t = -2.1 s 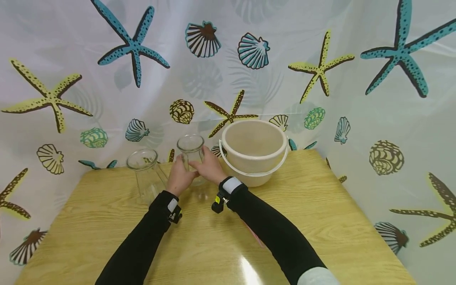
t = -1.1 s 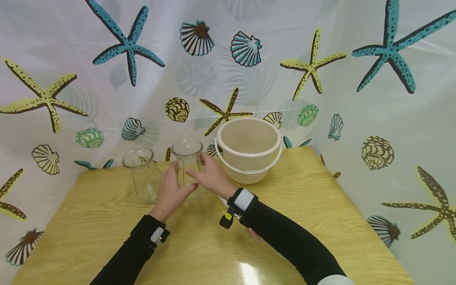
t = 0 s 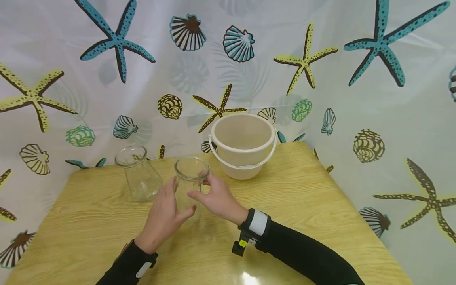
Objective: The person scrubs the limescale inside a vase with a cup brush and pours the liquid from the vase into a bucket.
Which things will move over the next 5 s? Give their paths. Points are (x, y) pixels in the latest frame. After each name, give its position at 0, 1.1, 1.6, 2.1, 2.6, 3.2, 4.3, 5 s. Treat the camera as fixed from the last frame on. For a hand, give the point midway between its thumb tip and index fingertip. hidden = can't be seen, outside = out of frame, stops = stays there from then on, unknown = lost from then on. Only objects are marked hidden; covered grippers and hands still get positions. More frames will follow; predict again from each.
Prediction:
clear glass vase: (194, 189) (196, 204) (190, 205) (186, 206) (183, 207) (187, 208) stops
cup brush with pink handle and white sponge head: (235, 211) (235, 211) (235, 211) (233, 209) (231, 208) (231, 207) (237, 190) (233, 167)
left hand: (189, 188) (192, 200) (189, 201) (186, 202) (180, 204) (187, 202) (185, 204) (191, 206)
right hand: (194, 182) (197, 196) (201, 198) (233, 217) (238, 221) (241, 214) (251, 182) (252, 155)

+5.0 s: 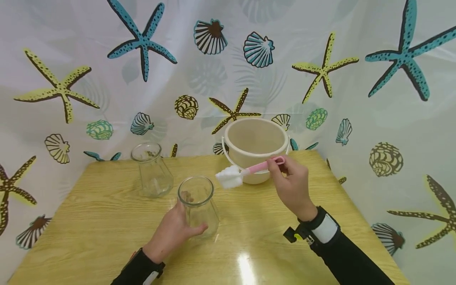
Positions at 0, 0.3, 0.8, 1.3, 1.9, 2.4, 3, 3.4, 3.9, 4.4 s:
cup brush with pink handle and white sponge head: (249, 170) (250, 155) (227, 157) (208, 177) (203, 200) (198, 202) (196, 199) (202, 199) (197, 202) (197, 198)
right hand: (268, 159) (269, 145) (245, 141) (214, 162) (203, 190) (199, 194) (195, 189) (201, 187) (196, 193) (195, 187)

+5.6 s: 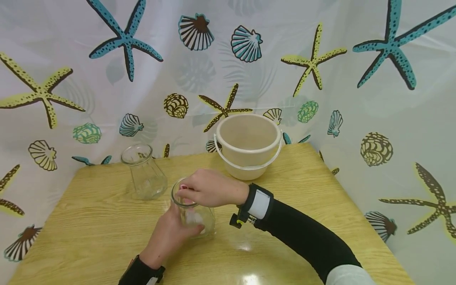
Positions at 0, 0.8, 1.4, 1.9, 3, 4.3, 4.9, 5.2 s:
right hand: (189, 193) (189, 187) (193, 189) (190, 191) (191, 189) (190, 183) (188, 192) (186, 193)

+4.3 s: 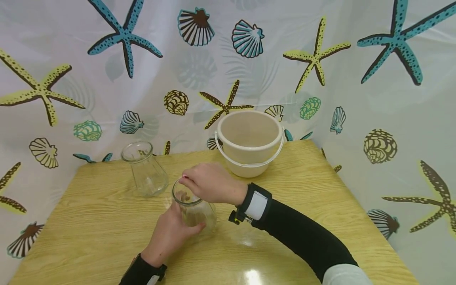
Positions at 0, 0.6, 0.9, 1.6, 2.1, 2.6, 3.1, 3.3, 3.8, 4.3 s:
cup brush with pink handle and white sponge head: (194, 196) (193, 202) (189, 202) (190, 200) (189, 206) stops
left hand: (199, 204) (199, 204) (198, 203) (198, 202) (199, 204) (200, 208) (200, 206) (200, 206) (201, 206) (184, 203)
right hand: (191, 181) (188, 190) (187, 191) (186, 188) (187, 199) (192, 196) (198, 185) (197, 185) (196, 192) (196, 195)

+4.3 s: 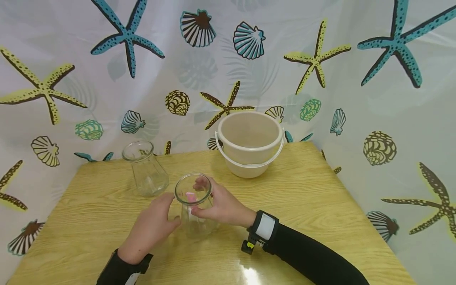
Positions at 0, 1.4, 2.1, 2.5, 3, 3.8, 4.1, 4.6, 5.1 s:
cup brush with pink handle and white sponge head: (193, 207) (194, 200) (199, 196) (200, 200) (190, 198) (201, 195) (199, 200) (193, 198) (199, 197)
left hand: (184, 202) (195, 189) (206, 180) (206, 184) (192, 181) (206, 177) (204, 182) (196, 179) (204, 179)

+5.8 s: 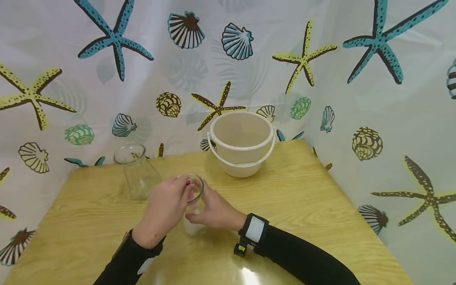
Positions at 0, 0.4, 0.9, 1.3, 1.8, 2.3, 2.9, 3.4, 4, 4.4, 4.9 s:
cup brush with pink handle and white sponge head: (191, 203) (186, 199) (193, 197) (193, 201) (190, 201) (191, 198) (189, 193) (200, 207) (191, 190) (191, 190) (202, 204)
left hand: (196, 184) (190, 180) (196, 180) (196, 184) (192, 184) (187, 178) (184, 174) (200, 190) (185, 170) (185, 171) (202, 188)
right hand: (189, 195) (191, 198) (190, 195) (188, 196) (193, 196) (199, 197) stops

